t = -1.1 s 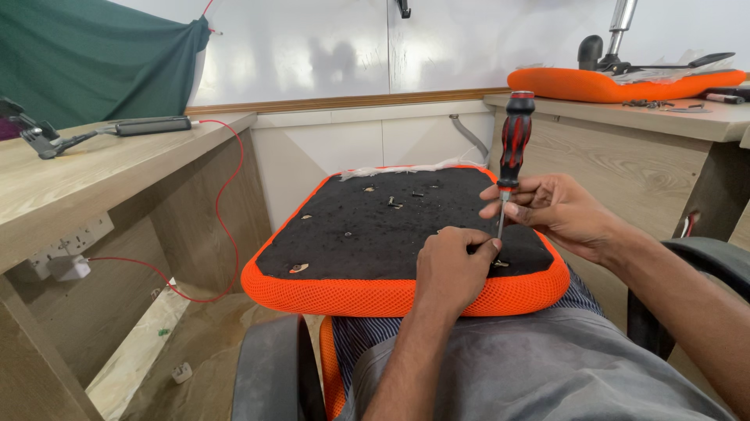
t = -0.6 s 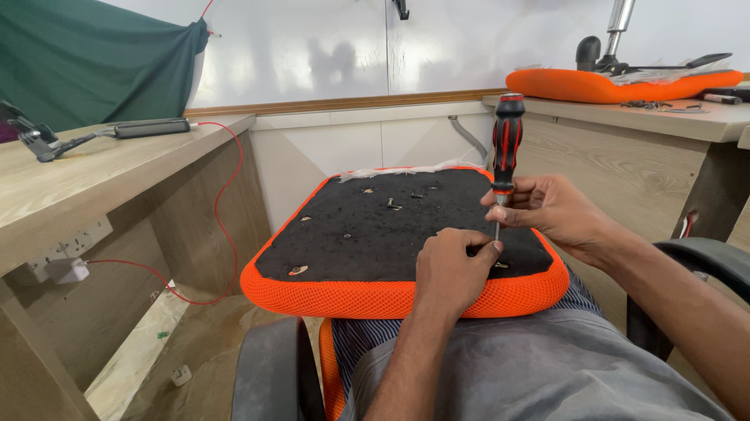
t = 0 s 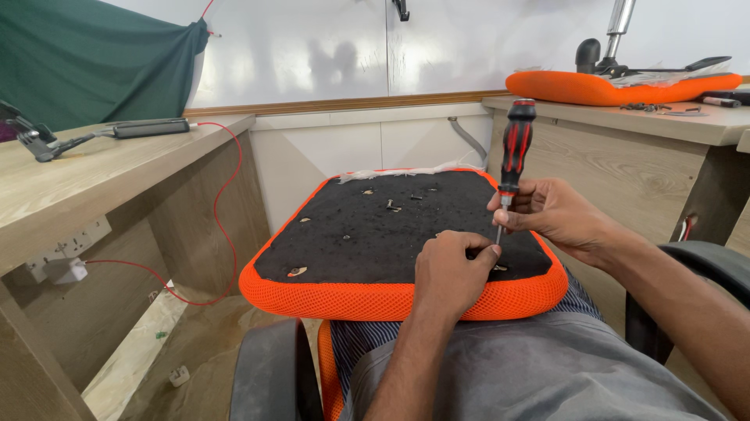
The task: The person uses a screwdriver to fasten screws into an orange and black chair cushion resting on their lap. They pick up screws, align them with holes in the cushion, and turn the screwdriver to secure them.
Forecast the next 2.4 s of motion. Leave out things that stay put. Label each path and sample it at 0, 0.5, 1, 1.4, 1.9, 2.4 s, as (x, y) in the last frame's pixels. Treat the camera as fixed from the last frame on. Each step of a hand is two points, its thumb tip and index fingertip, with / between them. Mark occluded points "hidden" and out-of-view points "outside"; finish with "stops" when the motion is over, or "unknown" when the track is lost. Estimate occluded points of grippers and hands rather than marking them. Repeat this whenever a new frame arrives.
right hand: (498, 219)/(492, 209) (495, 218)/(487, 210) (504, 192)/(486, 188) (517, 177)/(488, 179) (517, 173)/(487, 178) (506, 188)/(485, 179)

